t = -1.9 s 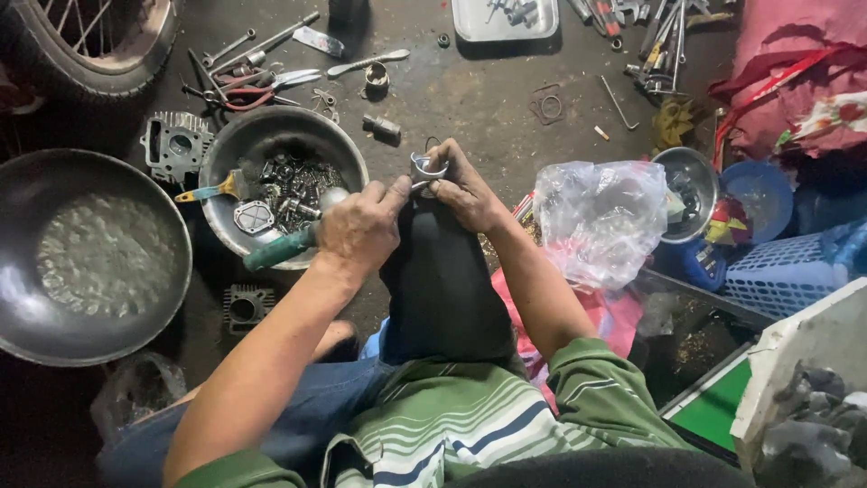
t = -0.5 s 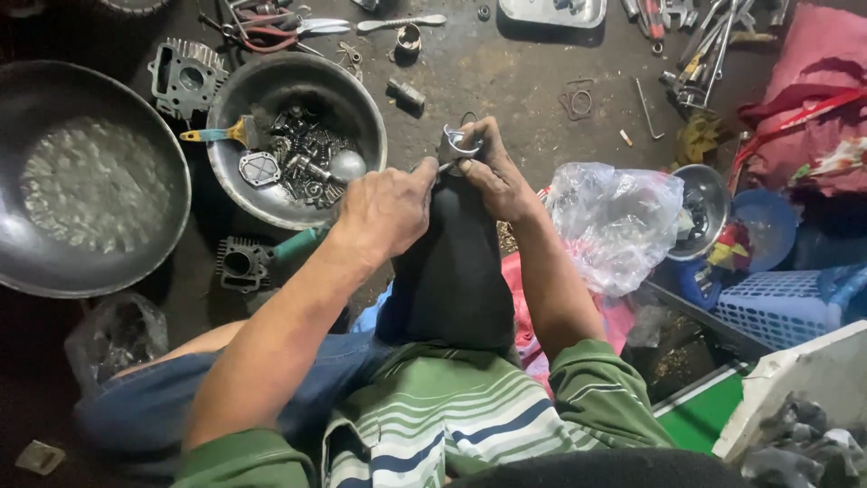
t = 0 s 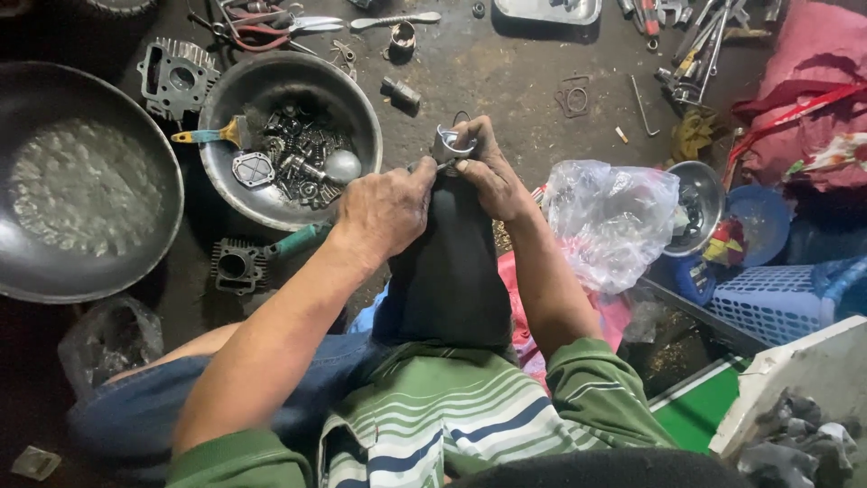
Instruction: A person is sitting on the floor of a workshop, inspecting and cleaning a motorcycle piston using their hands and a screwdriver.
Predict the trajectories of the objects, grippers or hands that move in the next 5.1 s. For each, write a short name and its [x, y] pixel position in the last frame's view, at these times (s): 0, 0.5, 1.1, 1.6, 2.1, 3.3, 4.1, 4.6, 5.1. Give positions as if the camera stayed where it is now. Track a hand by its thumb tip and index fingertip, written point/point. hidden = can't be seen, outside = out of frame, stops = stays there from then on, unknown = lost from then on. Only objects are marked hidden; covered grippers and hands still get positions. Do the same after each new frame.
silver motorcycle piston: [451, 146] [452, 147] [458, 151] [454, 152] [455, 155] [467, 160] [432, 188] stops
teal-handled screwdriver: [309, 235] [299, 208] [309, 209] [306, 219] [280, 164] [289, 237] [347, 223] [356, 227] [361, 227]
left hand: [419, 181]/[417, 183] [416, 170]/[423, 158] [421, 173]/[438, 148] [410, 186]/[431, 153] [411, 173]/[413, 168] [410, 186]/[418, 174] [414, 187]/[423, 177] [418, 192]/[422, 185] [425, 192]/[426, 186]
right hand: [457, 165]/[456, 146] [456, 167]/[455, 147] [458, 169]/[462, 147] [464, 177]/[463, 150] [469, 173]/[466, 157] [475, 170]/[465, 149] [439, 194]/[430, 191] [432, 198]/[432, 193] [441, 194]/[433, 190]

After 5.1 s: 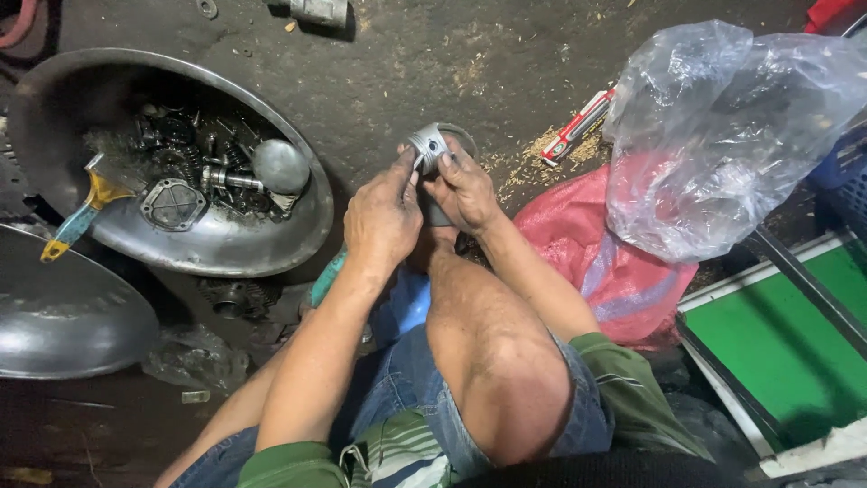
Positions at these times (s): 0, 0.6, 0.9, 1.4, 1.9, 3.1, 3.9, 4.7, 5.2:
silver motorcycle piston: [428, 146] [427, 151] [428, 147] [426, 149] [426, 152] [426, 162] [429, 169] [423, 169] [419, 172]
teal-handled screwdriver: [332, 272] [331, 268] [336, 267] [338, 271] [338, 273] [304, 277] [305, 287] [295, 266] [296, 246]
left hand: [409, 180]/[413, 155] [408, 173]/[410, 156] [414, 182]/[412, 179] [409, 186]/[409, 177] [414, 192]/[406, 178] [381, 185]/[384, 190] [387, 195]/[395, 196] [391, 195]/[396, 197] [388, 193]/[389, 199]
right hand: [440, 153]/[429, 136] [438, 159]/[429, 146] [427, 161]/[432, 145] [413, 163]/[433, 144] [413, 166]/[428, 152] [408, 185]/[424, 158] [406, 197]/[430, 177] [406, 194]/[417, 169] [403, 195]/[408, 173]

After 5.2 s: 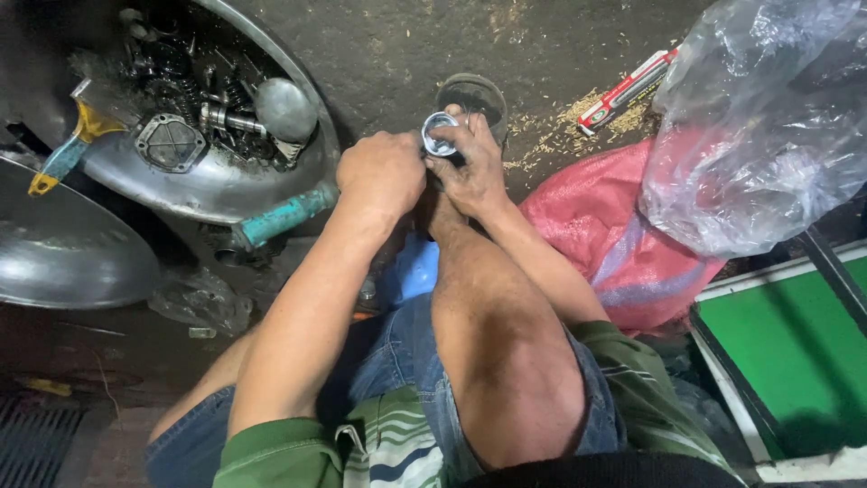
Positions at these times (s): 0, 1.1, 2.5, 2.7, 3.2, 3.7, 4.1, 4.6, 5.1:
silver motorcycle piston: [442, 136] [448, 177] [446, 174] [447, 174] [460, 171] [461, 161] stops
teal-handled screwdriver: [301, 209] hidden hidden hidden hidden hidden [347, 254] stops
left hand: [404, 156]/[405, 163] [457, 212]/[441, 153] [442, 192]/[440, 151] [440, 194]/[445, 152] [454, 178]/[437, 134] [446, 189]/[443, 201] [442, 188]/[435, 195] stops
right hand: [421, 160]/[429, 136] [461, 179]/[451, 157] [452, 186]/[453, 173] [445, 194]/[451, 160] [454, 191]/[456, 146] [462, 181]/[453, 127] [447, 189]/[451, 130] [447, 184]/[450, 129] [447, 177]/[450, 129]

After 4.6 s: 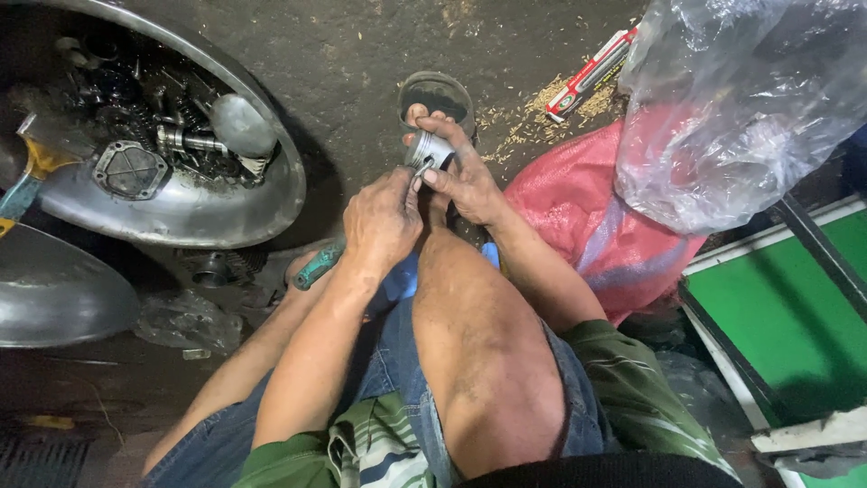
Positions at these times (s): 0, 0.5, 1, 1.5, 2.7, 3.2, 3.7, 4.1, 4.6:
silver motorcycle piston: [429, 153] [431, 153] [433, 147] [435, 153] [434, 157] stops
teal-handled screwdriver: [327, 258] [328, 259] [325, 259] [311, 255] [301, 273] [323, 274] [315, 270] [306, 267] [323, 281]
left hand: [413, 185]/[410, 191] [412, 185]/[411, 190] [414, 194]/[413, 187] [406, 205]/[405, 186] [413, 192]/[407, 164] [417, 203]/[409, 170] [414, 205]/[413, 168] [412, 210]/[413, 172] [415, 209]/[412, 181]
right hand: [420, 179]/[420, 123] [420, 172]/[421, 122] [420, 169]/[422, 120] [415, 183]/[422, 124] [427, 185]/[432, 125] [420, 182]/[444, 118] [426, 184]/[436, 125] [434, 192]/[433, 130] [432, 194]/[437, 124]

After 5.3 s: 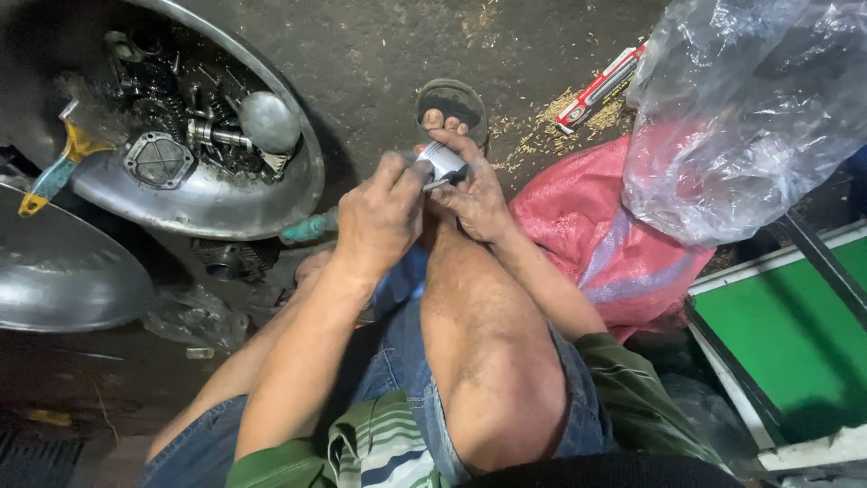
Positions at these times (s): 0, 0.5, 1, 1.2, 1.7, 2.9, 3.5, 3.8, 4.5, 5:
silver motorcycle piston: [440, 165] [439, 177] [445, 187] [458, 183] [434, 162] [425, 160] [425, 162] [429, 163] stops
teal-handled screwdriver: [314, 225] [321, 218] [330, 247] hidden hidden hidden hidden hidden hidden hidden
left hand: [419, 184]/[422, 175] [423, 200]/[411, 187] [418, 222]/[412, 204] [400, 199]/[401, 195] [405, 190]/[406, 190] [398, 166]/[400, 172] [413, 168]/[406, 169] [416, 176]/[414, 176] [435, 181]/[413, 153] [450, 189]/[413, 145]
right hand: [428, 195]/[437, 132] [428, 202]/[426, 149] [440, 220]/[423, 178] [456, 205]/[445, 155] [437, 180]/[430, 135] [421, 191]/[420, 131] [411, 198]/[422, 132] [416, 196]/[427, 131] [439, 175]/[428, 128] [451, 171]/[423, 124]

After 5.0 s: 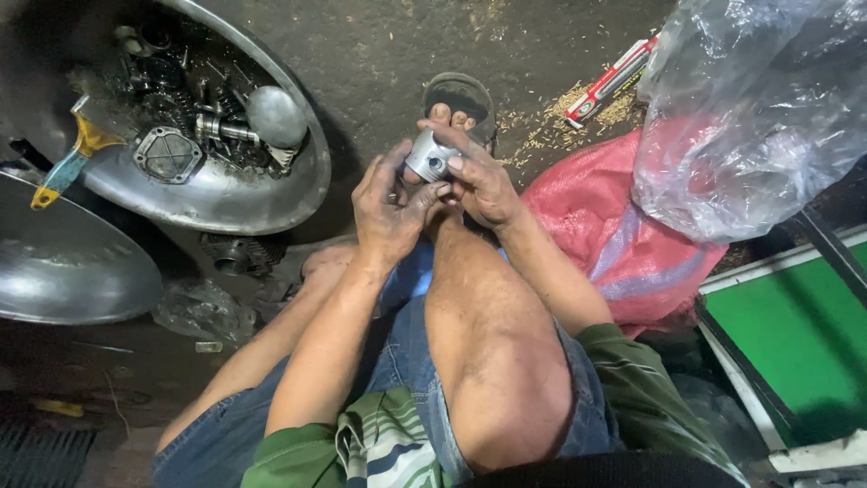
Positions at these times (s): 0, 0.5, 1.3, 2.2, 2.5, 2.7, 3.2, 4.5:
teal-handled screwdriver: hidden hidden hidden hidden [292, 241] [287, 234] [291, 241] [278, 202]
left hand: [450, 188]/[411, 145] [442, 187]/[414, 143] [452, 169]/[414, 144] [395, 168]/[395, 156] [415, 198]/[400, 182] [410, 201]/[397, 186] [399, 205]/[395, 194] [407, 190]/[400, 188]
right hand: [449, 170]/[422, 123] [427, 189]/[431, 128] [448, 156]/[437, 123] [451, 154]/[446, 134] [447, 177]/[439, 158] [440, 190]/[434, 163] [435, 187]/[434, 162] [425, 189]/[421, 169]

